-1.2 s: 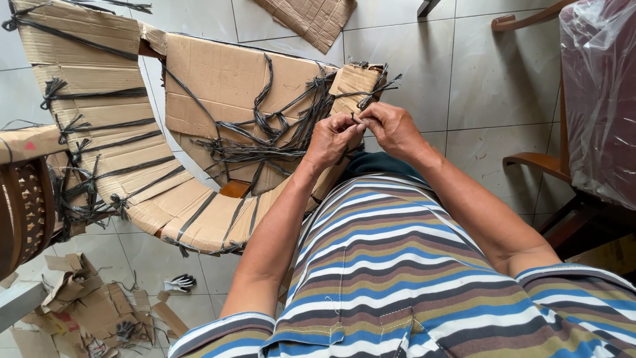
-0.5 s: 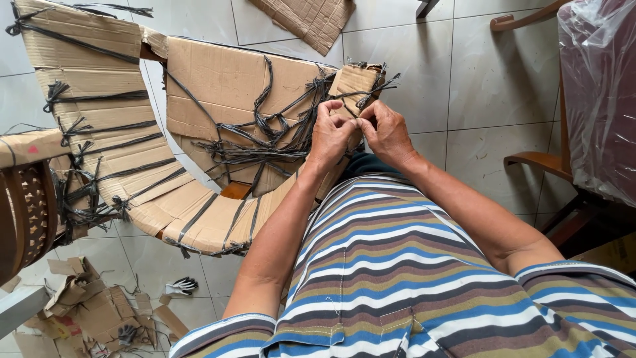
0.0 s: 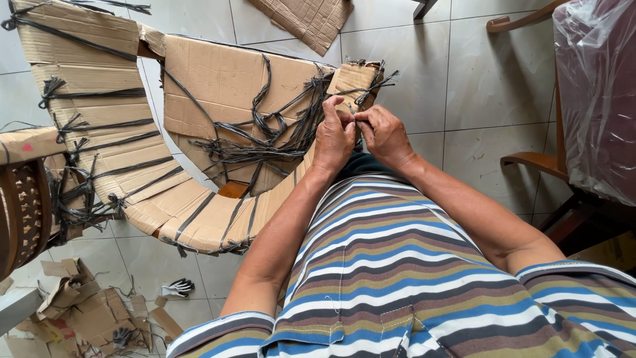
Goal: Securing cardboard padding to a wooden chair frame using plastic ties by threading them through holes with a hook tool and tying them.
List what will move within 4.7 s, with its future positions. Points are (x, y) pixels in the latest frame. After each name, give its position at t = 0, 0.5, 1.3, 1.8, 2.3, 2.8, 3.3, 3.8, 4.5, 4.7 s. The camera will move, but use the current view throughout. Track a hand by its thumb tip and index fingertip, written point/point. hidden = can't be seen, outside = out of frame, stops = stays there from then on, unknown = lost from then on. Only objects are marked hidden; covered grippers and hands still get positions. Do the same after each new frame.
long black plastic tie strand: hidden hidden hidden hidden hidden hidden (282, 154) (239, 166) (273, 205) (285, 209)
left hand: (351, 126)/(341, 100) (353, 120)/(354, 119) (355, 126)/(352, 130) (339, 144)/(327, 127) (281, 196)/(281, 202) (284, 201)/(275, 202) (273, 203)/(268, 203) (273, 203)/(267, 203) (249, 210)/(256, 199) (248, 209)/(264, 208)
right hand: (359, 121)/(353, 117) (362, 120)/(359, 122) (362, 122)/(362, 124) (385, 120)/(383, 118) (376, 68)/(370, 64) (276, 132)/(279, 131) (302, 166)/(300, 162) (246, 171)/(246, 170) (316, 207)/(311, 207) (326, 224)/(323, 216)

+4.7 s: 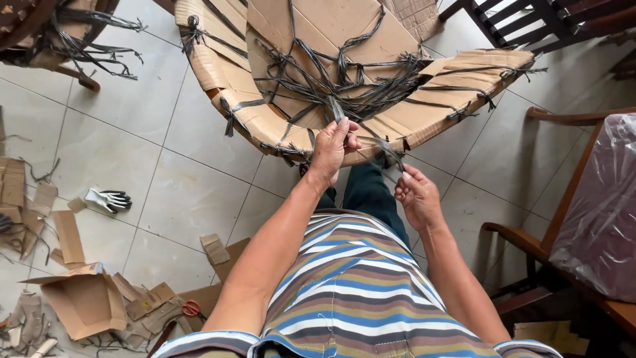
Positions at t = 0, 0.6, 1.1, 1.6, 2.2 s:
long black plastic tie strand: (376, 139) (418, 162) (407, 153) (422, 158) (433, 212)
left hand: (346, 118)/(358, 126) (342, 96)/(352, 106) (308, 87)/(320, 95) (422, 162)/(419, 163) (425, 138)/(412, 117)
right hand: (406, 175)/(401, 167) (489, 177)/(478, 176) (512, 185)/(499, 186) (440, 171)/(450, 147) (459, 205)/(449, 201)

